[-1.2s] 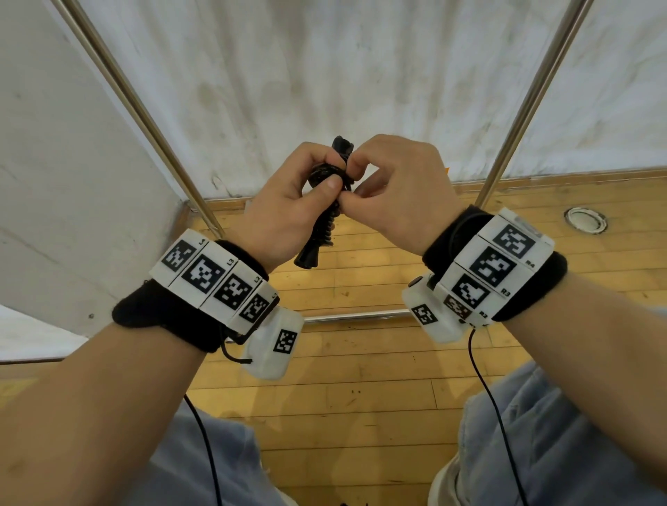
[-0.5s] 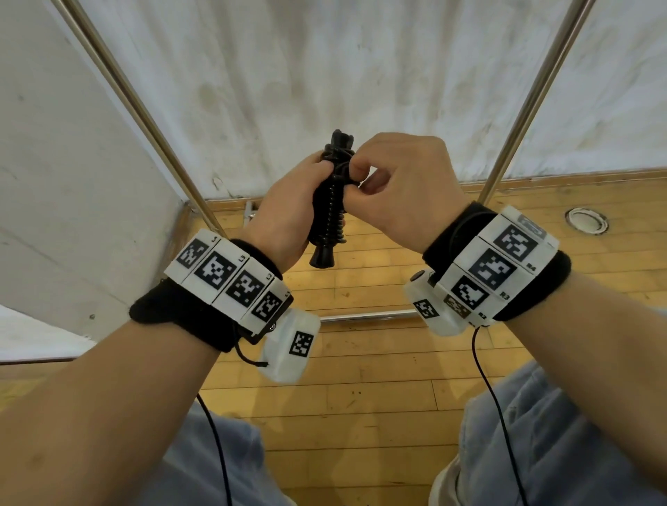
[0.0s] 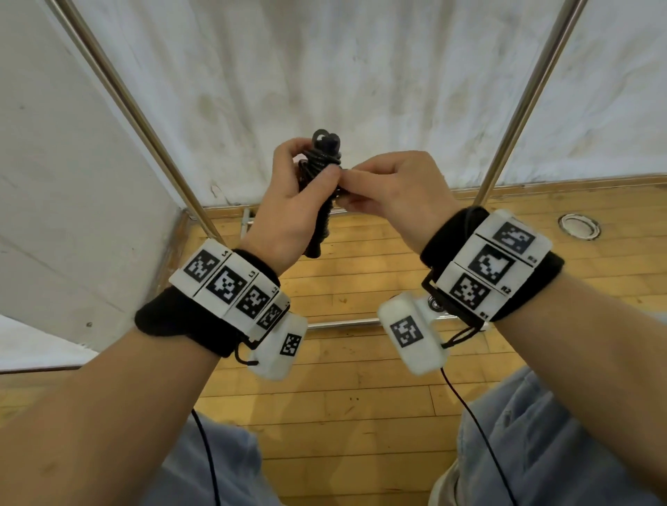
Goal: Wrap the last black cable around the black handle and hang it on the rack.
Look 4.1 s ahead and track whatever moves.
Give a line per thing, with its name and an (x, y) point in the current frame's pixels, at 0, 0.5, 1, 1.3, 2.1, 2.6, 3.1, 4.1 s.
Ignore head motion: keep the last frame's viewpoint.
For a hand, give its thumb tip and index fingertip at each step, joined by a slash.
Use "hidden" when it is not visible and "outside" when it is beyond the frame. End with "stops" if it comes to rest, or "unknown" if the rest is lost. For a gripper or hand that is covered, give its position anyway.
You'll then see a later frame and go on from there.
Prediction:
black jump rope with cable wound around its handles: (320, 190) (327, 171) (319, 155) (294, 135) (447, 115) outside hidden hidden
left hand: (337, 166)/(320, 144) (361, 161)/(336, 134) (353, 163)/(346, 122) (339, 135)/(331, 98) (449, 19)/(464, 20) outside unknown
right hand: (337, 175)/(337, 187) (381, 137)/(370, 144) (385, 105)/(370, 142) (394, 76)/(380, 121) (466, 12)/outside outside unknown

